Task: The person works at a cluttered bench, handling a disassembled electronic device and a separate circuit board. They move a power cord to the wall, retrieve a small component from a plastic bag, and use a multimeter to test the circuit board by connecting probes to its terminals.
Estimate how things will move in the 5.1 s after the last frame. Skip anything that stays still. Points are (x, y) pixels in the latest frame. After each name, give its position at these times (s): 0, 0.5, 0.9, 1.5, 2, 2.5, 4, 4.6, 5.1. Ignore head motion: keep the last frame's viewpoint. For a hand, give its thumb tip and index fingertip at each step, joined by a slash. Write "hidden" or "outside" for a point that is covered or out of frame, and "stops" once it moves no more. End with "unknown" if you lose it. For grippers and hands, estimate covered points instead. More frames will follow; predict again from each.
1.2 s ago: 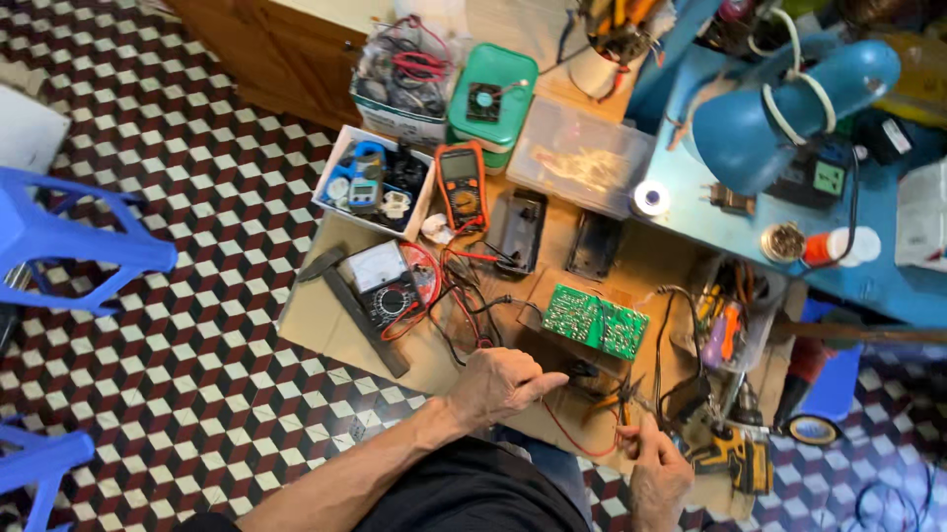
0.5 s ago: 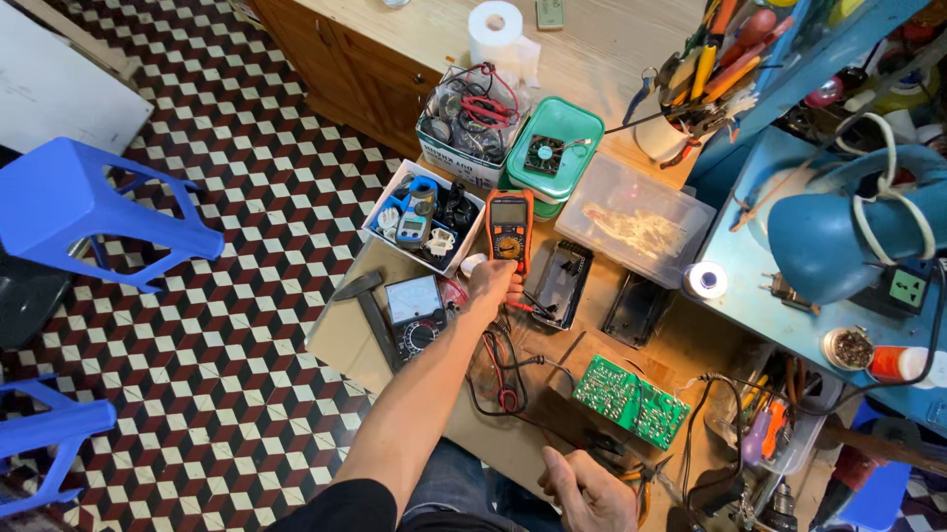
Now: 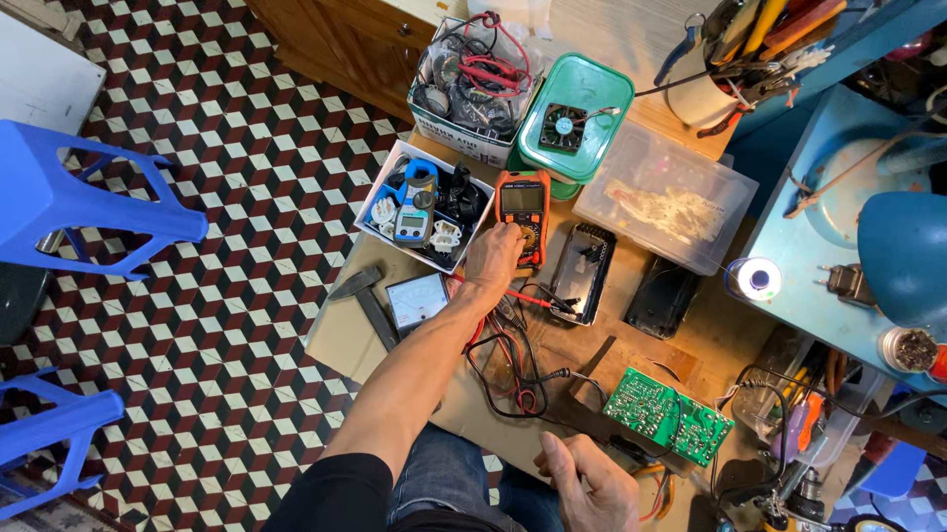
red and black test leads with probes: (645, 491) (645, 491) (645, 491) (645, 491) (645, 491) (645, 491) (645, 491) outside outside
left hand: (523, 243)/(515, 238) (520, 237)/(509, 242) (516, 230)/(510, 239) (521, 238)/(510, 230) (518, 250)/(523, 238) (510, 251)/(519, 244) (510, 474)/(515, 463) (551, 480)/(560, 462) (566, 527)/(570, 516)
right hand: (546, 443)/(545, 465) (583, 484)/(578, 510) (594, 496)/(591, 520) (562, 497)/(566, 513) (517, 479)/(523, 487) (512, 477)/(525, 491) outside outside (676, 509)/(639, 483)

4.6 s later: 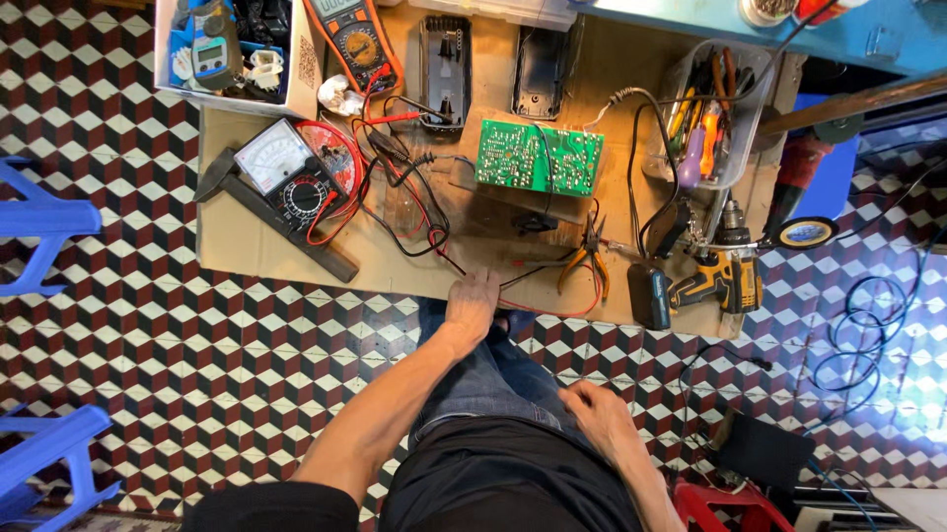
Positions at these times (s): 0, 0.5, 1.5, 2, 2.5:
red and black test leads with probes: (540, 300) (562, 301) (611, 282) (646, 292) (718, 300)
left hand: (490, 305)/(492, 285) (482, 313)/(485, 303) (473, 297)/(486, 287) (487, 301)/(507, 277) (678, 282)/(683, 294)
right hand: (561, 389)/(567, 399) (598, 275)/(560, 266) (696, 235)/(698, 222) (692, 239)/(692, 228) (648, 320)/(642, 299)

